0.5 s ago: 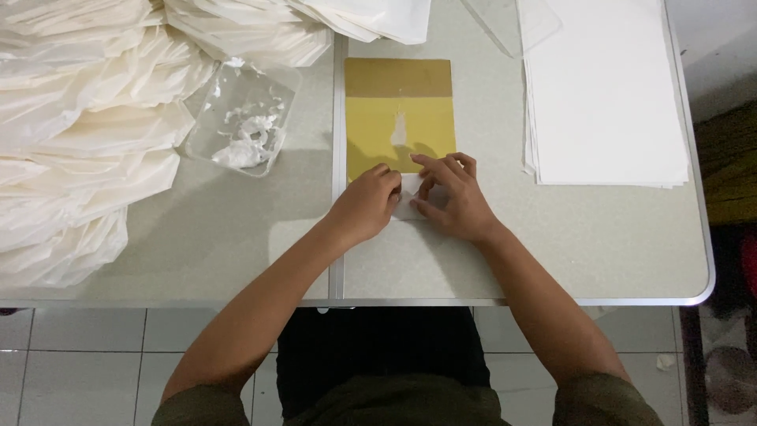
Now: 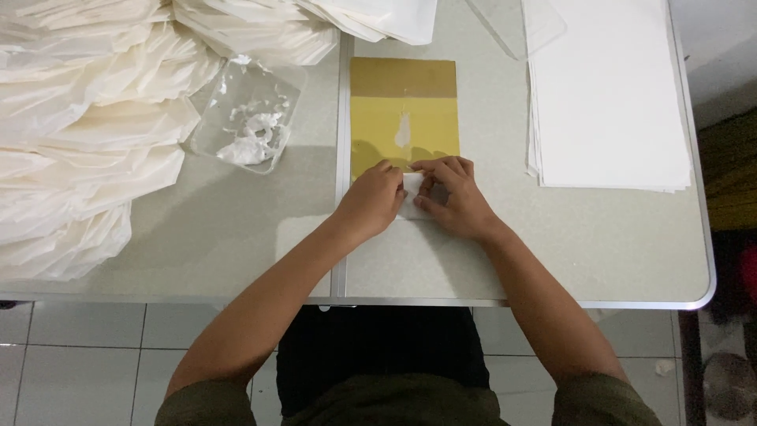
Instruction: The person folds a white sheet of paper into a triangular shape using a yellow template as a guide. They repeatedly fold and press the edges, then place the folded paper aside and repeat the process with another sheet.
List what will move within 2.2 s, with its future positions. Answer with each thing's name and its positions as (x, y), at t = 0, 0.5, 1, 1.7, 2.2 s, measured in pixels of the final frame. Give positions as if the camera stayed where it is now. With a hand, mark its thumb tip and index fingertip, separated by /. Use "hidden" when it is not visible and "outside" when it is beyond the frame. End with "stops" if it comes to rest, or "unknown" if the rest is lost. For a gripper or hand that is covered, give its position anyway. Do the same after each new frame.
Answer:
left hand: (400, 191)/(398, 194) (400, 189)/(396, 188) (397, 188)/(390, 172) (396, 201)/(391, 184) (386, 212)/(389, 182)
right hand: (418, 200)/(412, 169) (419, 200)/(413, 166) (415, 194)/(415, 150) (413, 195)/(412, 148) (416, 199)/(406, 157)

